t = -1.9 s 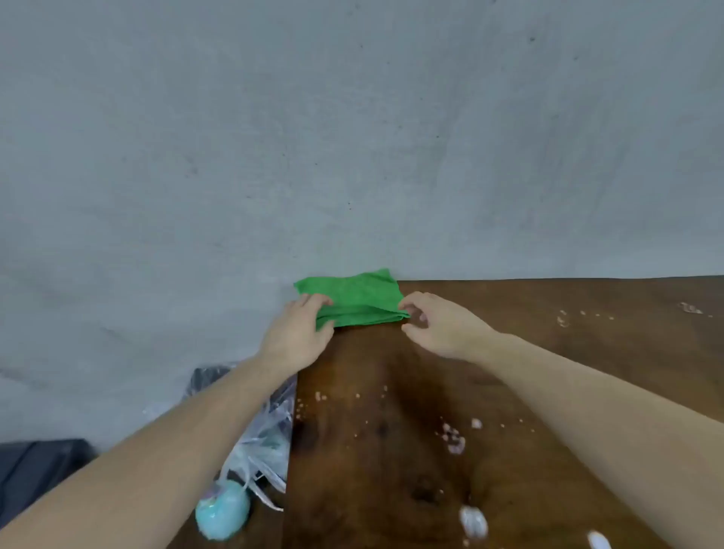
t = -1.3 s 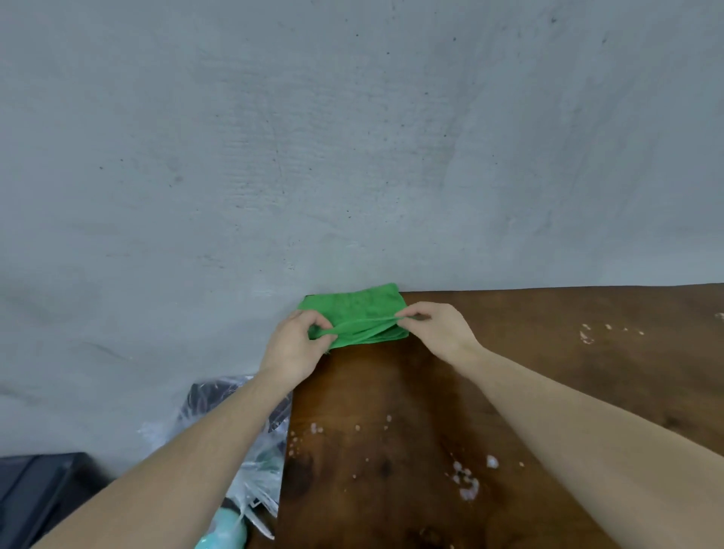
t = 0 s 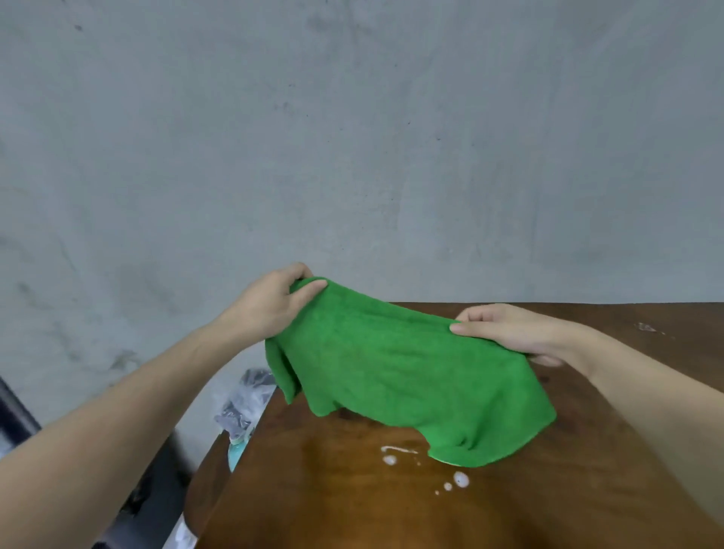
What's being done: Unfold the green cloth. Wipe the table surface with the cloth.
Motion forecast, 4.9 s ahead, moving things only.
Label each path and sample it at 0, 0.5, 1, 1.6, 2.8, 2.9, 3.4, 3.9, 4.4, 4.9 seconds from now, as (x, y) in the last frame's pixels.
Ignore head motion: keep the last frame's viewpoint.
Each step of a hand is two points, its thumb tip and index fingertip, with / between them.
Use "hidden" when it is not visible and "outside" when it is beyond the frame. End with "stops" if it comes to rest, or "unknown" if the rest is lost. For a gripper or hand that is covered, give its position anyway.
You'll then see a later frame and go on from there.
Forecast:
green cloth: (409, 371) (386, 420) (368, 404) (364, 348) (356, 336) (355, 337) (361, 340) (337, 387) (347, 380) (299, 455)
left hand: (324, 279)/(313, 292) (323, 340)/(308, 339) (309, 343)/(309, 335) (297, 328)/(312, 333) (293, 324)/(307, 330) (291, 323)/(307, 332) (275, 351)/(292, 357) (251, 397)/(272, 406) (221, 434)/(241, 439) (209, 453)/(220, 457)
right hand: (449, 329)/(454, 343) (426, 345)/(442, 350) (310, 389)/(307, 372) (316, 323)/(324, 309) (307, 322)/(308, 308) (304, 328)/(306, 314) (318, 342)/(323, 326) (276, 418)/(274, 395) (294, 386)/(301, 366) (224, 487)/(228, 450)

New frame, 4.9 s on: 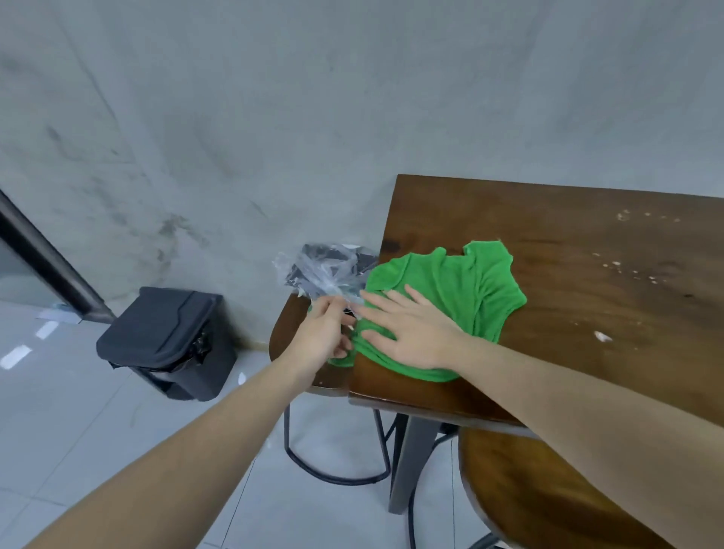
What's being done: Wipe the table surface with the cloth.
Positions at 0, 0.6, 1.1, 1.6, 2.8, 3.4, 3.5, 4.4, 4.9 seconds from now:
green cloth: (436, 308) (430, 336) (447, 364) (502, 319) (513, 234) (492, 215) (507, 211) (544, 230) (557, 234)
left hand: (343, 298)/(351, 304) (331, 312)/(332, 323) (368, 328)/(376, 326) (405, 317)/(408, 296) (434, 224)/(433, 212) (435, 222)/(434, 211) (436, 222)/(435, 210) (435, 222)/(434, 212) (444, 224)/(436, 218)
right hand: (363, 329)/(353, 300) (334, 361)/(342, 355) (413, 410)/(389, 365) (464, 322)/(452, 293) (470, 213)/(462, 201) (449, 193)/(439, 185) (474, 194)/(464, 186) (514, 217)/(487, 211) (510, 221)/(504, 208)

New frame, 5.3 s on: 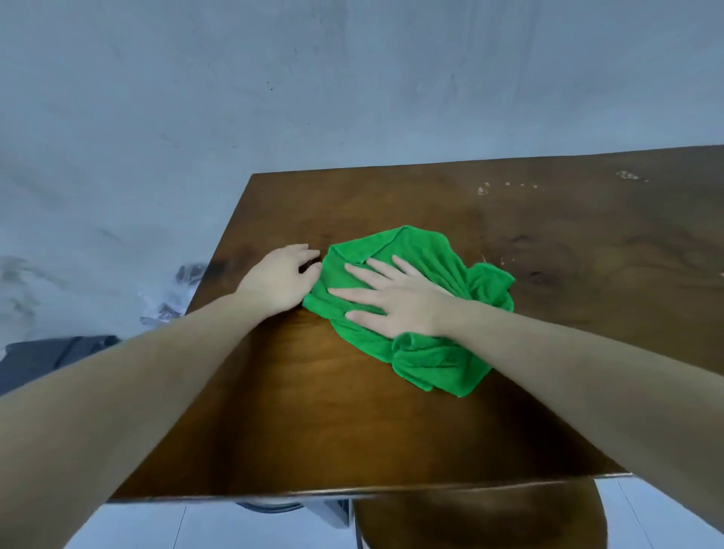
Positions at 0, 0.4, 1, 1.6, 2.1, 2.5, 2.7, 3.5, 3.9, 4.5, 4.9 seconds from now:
green cloth: (413, 303) (447, 302) (479, 423) (521, 429) (560, 388) (541, 269) (529, 242) (479, 201) (471, 194) (530, 222) (597, 304)
left hand: (317, 264)/(316, 253) (334, 329)/(332, 298) (348, 354)/(341, 321) (348, 360)/(352, 333) (411, 325)/(411, 305) (435, 240)/(432, 229) (439, 222)/(436, 214) (441, 219)/(432, 210) (440, 219)/(432, 211) (441, 220)/(431, 212) (450, 223)/(438, 219)
right hand: (348, 313)/(331, 286) (395, 286)/(388, 260) (434, 432)/(408, 382) (418, 434)/(403, 371) (502, 378)/(464, 329) (484, 242)/(468, 221) (476, 217)/(459, 201) (443, 178)/(431, 167) (439, 182)/(421, 171) (498, 215)/(477, 204) (554, 312)/(517, 277)

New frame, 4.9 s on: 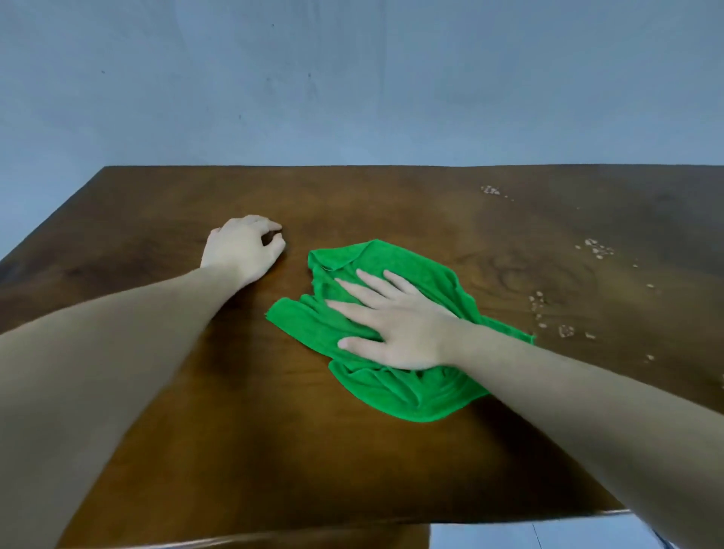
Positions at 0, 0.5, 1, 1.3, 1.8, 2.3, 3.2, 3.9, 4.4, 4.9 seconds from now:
green cloth: (396, 328) (424, 334) (460, 446) (552, 446) (536, 442) (545, 320) (456, 221) (448, 203) (511, 220) (509, 210)
left hand: (281, 233)/(279, 228) (310, 326)/(317, 296) (355, 399)/(359, 365) (379, 404)/(382, 375) (416, 360)/(419, 332) (424, 260)/(420, 244) (410, 222)/(400, 210) (410, 222)/(400, 211) (415, 223)/(403, 214) (478, 236)/(466, 221)
right hand: (343, 337)/(328, 296) (358, 312)/(351, 281) (373, 460)/(348, 407) (460, 437)/(443, 376) (483, 460)/(444, 387) (472, 297)/(442, 267) (405, 188)/(393, 175) (408, 185)/(394, 173) (480, 225)/(452, 206) (477, 179)/(461, 175)

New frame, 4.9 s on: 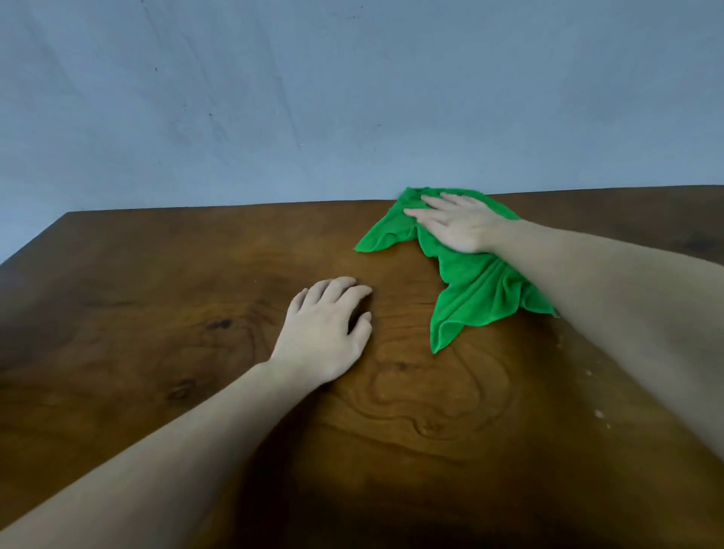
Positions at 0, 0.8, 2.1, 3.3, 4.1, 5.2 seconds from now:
green cloth: (466, 255) (469, 436) outside (594, 301) (560, 249) (646, 353)
left hand: (368, 310)/(369, 284) (349, 410)/(361, 381) outside (481, 292)/(474, 277) (487, 288)/(476, 275) (496, 307)/(490, 289)
right hand: (418, 219)/(409, 210) (385, 437)/(371, 385) outside (515, 252)/(490, 234) (510, 219)/(491, 200) (596, 342)/(564, 301)

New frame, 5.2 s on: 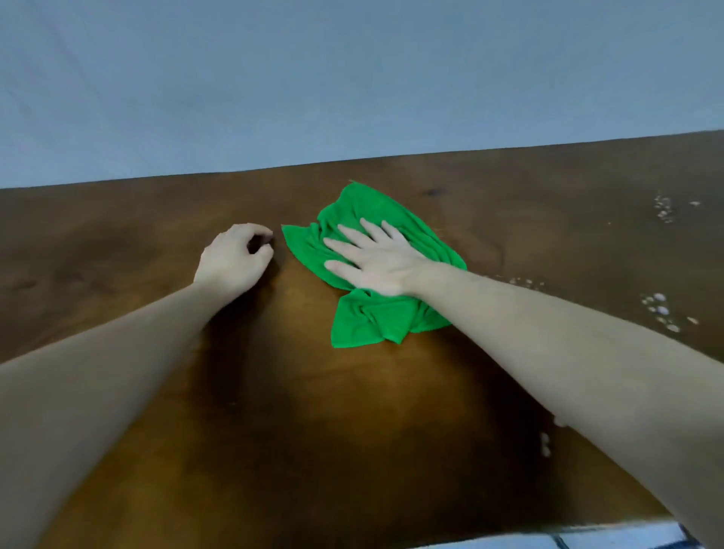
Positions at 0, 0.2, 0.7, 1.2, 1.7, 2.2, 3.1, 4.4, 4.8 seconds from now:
green cloth: (376, 266) (386, 309) (438, 355) (527, 499) (566, 499) (597, 402) (479, 234) (508, 196) (557, 287)
left hand: (269, 243)/(273, 233) (296, 284)/(299, 265) (311, 411)/(317, 372) (362, 456)/(369, 427) (394, 448)/(400, 415) (439, 341)/(436, 316) (409, 234)/(398, 218) (414, 233)/(406, 222) (461, 277)/(454, 257)
right hand: (331, 259)/(327, 236) (344, 300)/(325, 278) (389, 342)/(378, 304) (459, 513)/(426, 431) (466, 471)/(438, 407) (519, 370)/(488, 327) (414, 223)/(386, 209) (476, 189)/(456, 186) (524, 298)/(483, 286)

